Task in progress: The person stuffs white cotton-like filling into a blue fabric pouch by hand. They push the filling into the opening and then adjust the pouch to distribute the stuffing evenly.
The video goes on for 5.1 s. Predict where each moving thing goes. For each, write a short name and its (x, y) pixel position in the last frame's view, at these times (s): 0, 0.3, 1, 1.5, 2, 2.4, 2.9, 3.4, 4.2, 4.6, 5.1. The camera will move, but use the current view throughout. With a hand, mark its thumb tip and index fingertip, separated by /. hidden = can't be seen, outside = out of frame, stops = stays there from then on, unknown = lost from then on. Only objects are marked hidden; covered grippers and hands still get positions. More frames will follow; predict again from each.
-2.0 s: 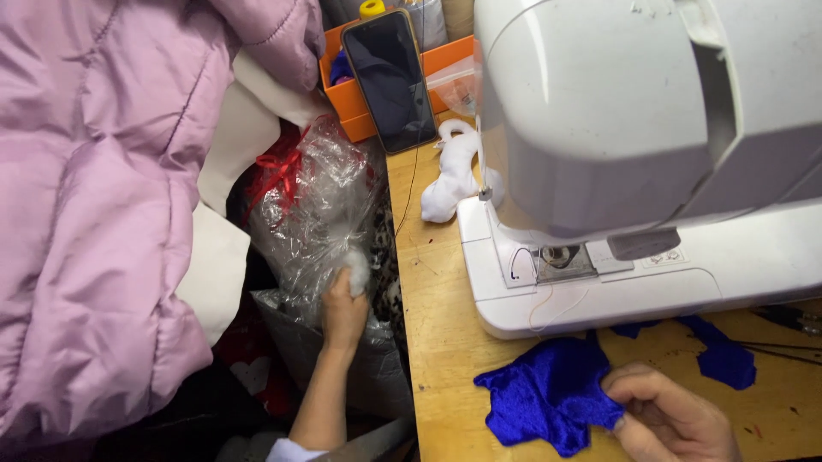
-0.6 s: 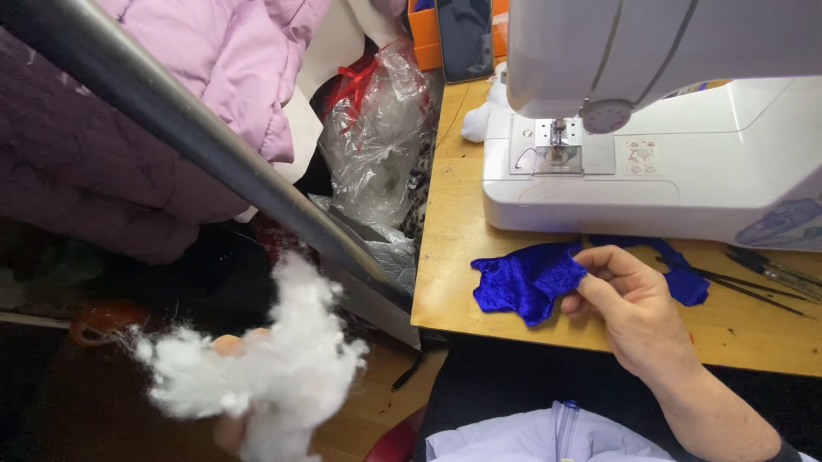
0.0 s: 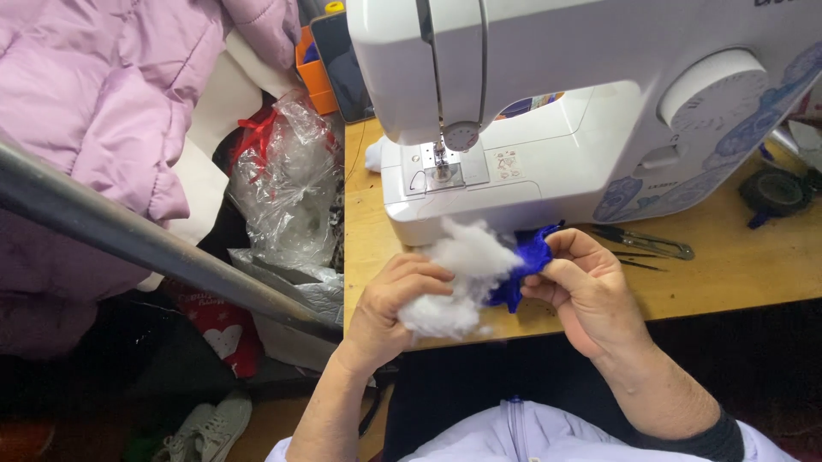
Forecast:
blue fabric pouch: (525, 261) (586, 231) (480, 242) (562, 226) (553, 224) (545, 223) (519, 232) (519, 239) (521, 251) (470, 241) (521, 262)
wad of white stuffing: (459, 276) (467, 290) (323, 325) (520, 260) (542, 243) (561, 277) (451, 239) (470, 258) (463, 254) (310, 223) (331, 313)
left hand: (454, 316)/(454, 293) (461, 320)/(438, 318) (284, 334)/(316, 323) (504, 285)/(480, 200) (539, 246)/(535, 235) (551, 304)/(545, 252) (417, 223)/(409, 206) (444, 252)/(390, 212) (438, 254)/(442, 238) (315, 218)/(296, 201) (321, 306)/(289, 272)
right hand: (540, 265)/(542, 251) (568, 272)/(576, 239) (488, 268)/(480, 266) (547, 262)/(552, 239) (556, 253)/(561, 229) (555, 260)/(559, 233) (525, 240)/(527, 233) (496, 254)/(494, 248) (521, 258)/(521, 259) (468, 253)/(472, 247) (531, 251)/(538, 251)

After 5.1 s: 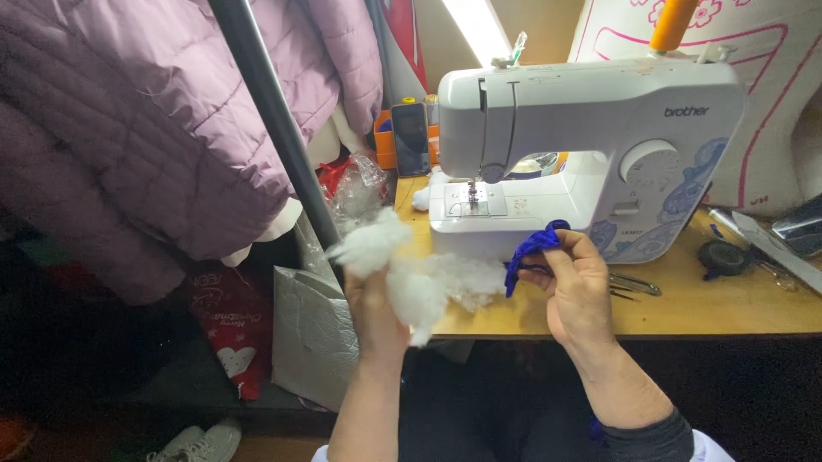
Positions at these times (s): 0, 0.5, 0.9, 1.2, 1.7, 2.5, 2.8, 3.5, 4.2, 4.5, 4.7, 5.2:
blue fabric pouch: (532, 249) (526, 250) (521, 251) (528, 251) (527, 253) (527, 240) (519, 243) (522, 238) (515, 241) (517, 243) (522, 238) (517, 235)
wad of white stuffing: (396, 269) (490, 302) (506, 286) (523, 288) (502, 283) (504, 289) (501, 297) (506, 296) (507, 299) (498, 304) (512, 302) (511, 297)
left hand: (396, 254)/(369, 242) (496, 278)/(488, 284) (508, 277)/(509, 278) (516, 272)/(521, 272) (516, 256)/(505, 249) (518, 249)/(503, 250) (498, 244)/(502, 254) (507, 258)/(498, 232) (507, 256)/(499, 243) (500, 245)/(481, 233) (510, 251)/(505, 242) (516, 262)/(505, 247)
right hand: (539, 241)/(544, 242) (501, 274)/(507, 275) (512, 261)/(513, 260) (522, 260)/(526, 259) (519, 268)/(516, 263) (517, 255)/(519, 253) (516, 255)/(516, 253) (511, 252)/(514, 252) (515, 256)/(515, 257) (510, 261)/(514, 262) (524, 256)/(527, 256) (520, 256)/(519, 257)

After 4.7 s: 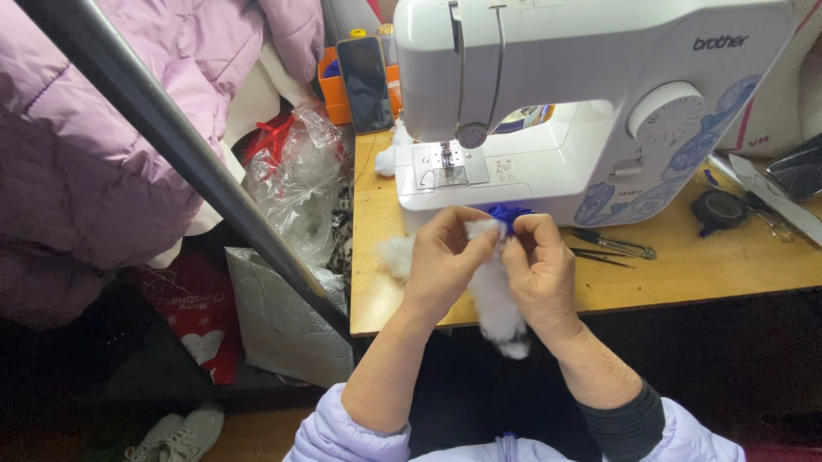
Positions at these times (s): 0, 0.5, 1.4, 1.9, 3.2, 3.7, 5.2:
blue fabric pouch: (506, 216) (500, 214) (522, 210) (502, 207) (483, 229) (520, 217) (509, 219)
wad of white stuffing: (497, 295) (495, 289) (492, 271) (483, 259) (478, 316) (492, 298) (486, 299)
left hand: (492, 234)/(486, 222) (499, 247)/(486, 229) (489, 266)/(479, 210) (495, 243)/(477, 225) (482, 236)/(474, 221) (508, 256)/(484, 219) (482, 244)/(487, 222)
right hand: (508, 237)/(512, 237) (505, 240)/(503, 241) (519, 234)/(514, 234) (509, 247)/(504, 251) (491, 267)/(492, 269) (504, 249)/(511, 250) (509, 254)/(507, 253)

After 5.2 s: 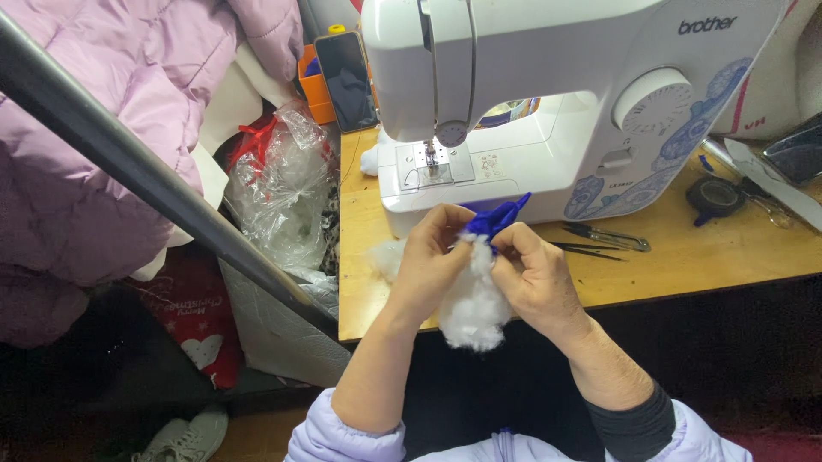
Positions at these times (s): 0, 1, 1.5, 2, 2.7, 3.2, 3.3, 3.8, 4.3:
blue fabric pouch: (495, 219) (507, 205) (485, 218) (485, 215) (495, 204) (515, 196) (518, 187) (498, 209) (523, 193)
wad of white stuffing: (474, 303) (489, 280) (479, 298) (476, 291) (485, 254) (495, 245) (508, 241) (477, 251) (510, 251)
left hand: (469, 246)/(472, 223) (487, 253)/(477, 210) (480, 229)/(470, 217) (479, 235)/(469, 221) (492, 246)/(478, 212) (491, 248)/(476, 197) (487, 260)/(490, 212) (478, 239)/(471, 212) (503, 257)/(504, 233)
right hand: (496, 255)/(494, 255) (511, 235)/(502, 239) (490, 251)/(490, 253) (491, 248)/(490, 253) (497, 236)/(496, 245) (517, 239)/(510, 244) (522, 235)/(517, 241) (496, 256)/(495, 264) (522, 226)/(521, 228)

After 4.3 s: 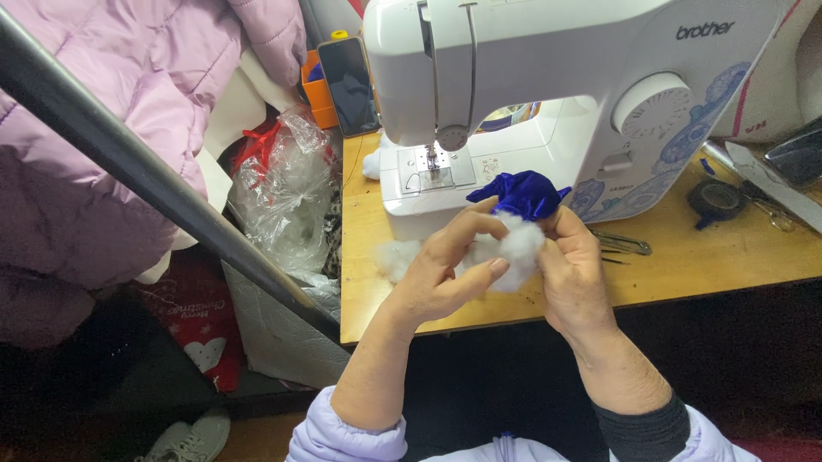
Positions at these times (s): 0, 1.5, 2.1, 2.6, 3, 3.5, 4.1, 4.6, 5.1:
blue fabric pouch: (524, 195) (504, 212) (519, 192) (508, 208) (504, 207) (505, 202) (505, 219) (516, 200) (512, 219)
wad of white stuffing: (511, 253) (495, 265) (510, 259) (492, 263) (487, 264) (504, 248) (487, 262) (517, 248) (495, 270)
left hand: (504, 259)/(505, 235) (498, 249)/(492, 214) (490, 241)/(495, 226) (486, 247)/(488, 244) (493, 238)/(469, 204) (495, 257)/(509, 234) (484, 248)/(481, 222) (503, 248)/(485, 221) (485, 247)/(492, 220)
right hand: (523, 228)/(522, 230) (512, 247)/(511, 257) (521, 234)/(522, 244) (509, 257)/(508, 264) (513, 250)/(509, 254) (526, 243)/(521, 248) (508, 266)/(505, 276) (528, 238)/(526, 242) (508, 270)/(505, 272)

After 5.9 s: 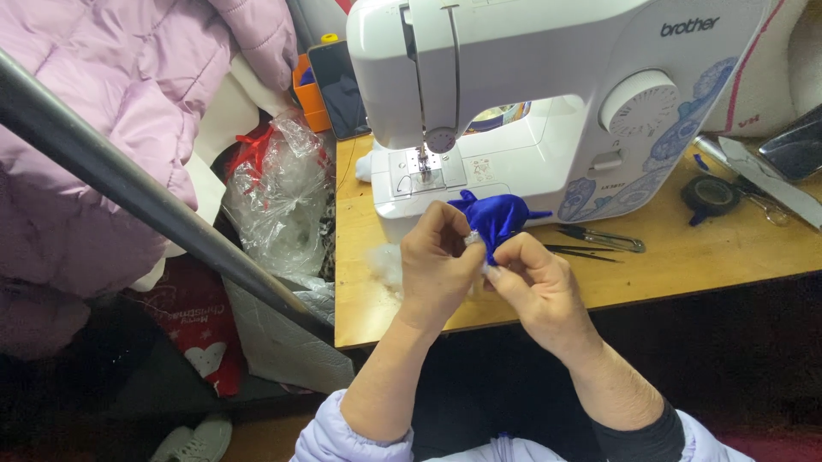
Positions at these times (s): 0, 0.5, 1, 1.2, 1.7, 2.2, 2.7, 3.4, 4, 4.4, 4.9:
blue fabric pouch: (496, 218) (509, 211) (511, 223) (497, 227) (511, 220) (505, 223) (500, 259) (499, 274) (483, 270) (488, 266) (510, 285)
wad of white stuffing: (473, 241) (502, 231) (482, 234) (471, 248) hidden hidden hidden hidden hidden hidden hidden
left hand: (469, 245)/(462, 237) (489, 262)/(506, 241) (483, 240)/(482, 241) (468, 243)/(468, 251) (487, 255)/(502, 249) (473, 247)/(483, 241) (488, 257)/(472, 255) (505, 286)/(499, 251) (473, 281)/(465, 255) (480, 256)/(458, 242) (509, 276)/(504, 262)
right hand: (494, 269)/(490, 271) (516, 248)/(516, 249) (501, 267)/(498, 271) (502, 268)/(500, 272) (505, 267)/(504, 274) (522, 275)/(511, 280) (515, 268)/(504, 241) (519, 262)/(494, 241) (485, 311)/(507, 286) (494, 312)/(499, 290) (510, 288)/(516, 245)

